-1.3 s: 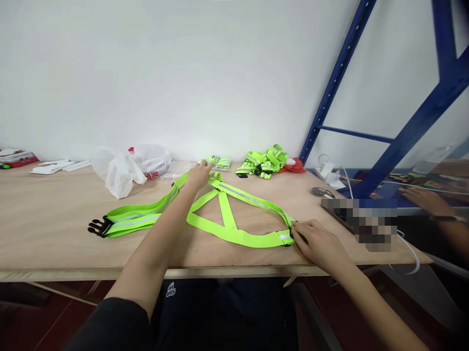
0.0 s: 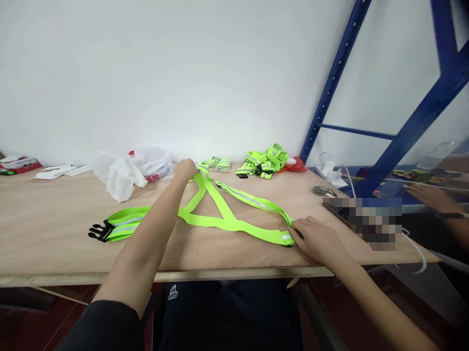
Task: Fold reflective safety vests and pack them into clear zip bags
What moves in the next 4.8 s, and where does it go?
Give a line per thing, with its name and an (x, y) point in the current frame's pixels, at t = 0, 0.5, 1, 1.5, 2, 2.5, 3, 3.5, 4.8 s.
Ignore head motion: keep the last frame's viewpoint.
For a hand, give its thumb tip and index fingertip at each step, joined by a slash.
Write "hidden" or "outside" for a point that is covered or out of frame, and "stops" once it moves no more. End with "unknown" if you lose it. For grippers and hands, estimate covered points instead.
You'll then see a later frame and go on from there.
neon green reflective strap vest: (217, 200) (217, 210) (217, 208) (217, 206) (212, 205) (212, 208) (212, 203) (209, 211) (205, 215)
left hand: (199, 172)/(195, 173) (206, 180)/(211, 176) (204, 181)/(212, 178) (200, 177)/(204, 174) (199, 179)/(201, 178) (209, 180)/(206, 179) (257, 217)/(260, 204) (272, 278)/(267, 237) (308, 283)/(300, 242)
right hand: (291, 227)/(296, 235) (290, 226)/(296, 234) (246, 206)/(248, 203) (259, 193)/(257, 193) (273, 181)/(271, 183) (278, 181)/(278, 184) (307, 230)/(303, 218) (299, 239)/(293, 227) (274, 206)/(275, 207)

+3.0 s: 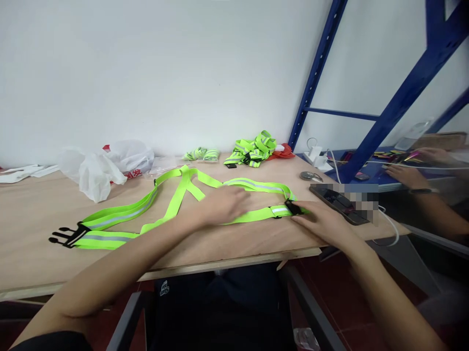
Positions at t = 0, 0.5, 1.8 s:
neon green reflective strap vest: (198, 197) (196, 206) (191, 210)
left hand: (244, 208)/(247, 195) (259, 268)/(255, 227) (294, 268)/(286, 229)
right hand: (294, 216)/(291, 205) (286, 226)/(281, 214) (262, 195)/(263, 196)

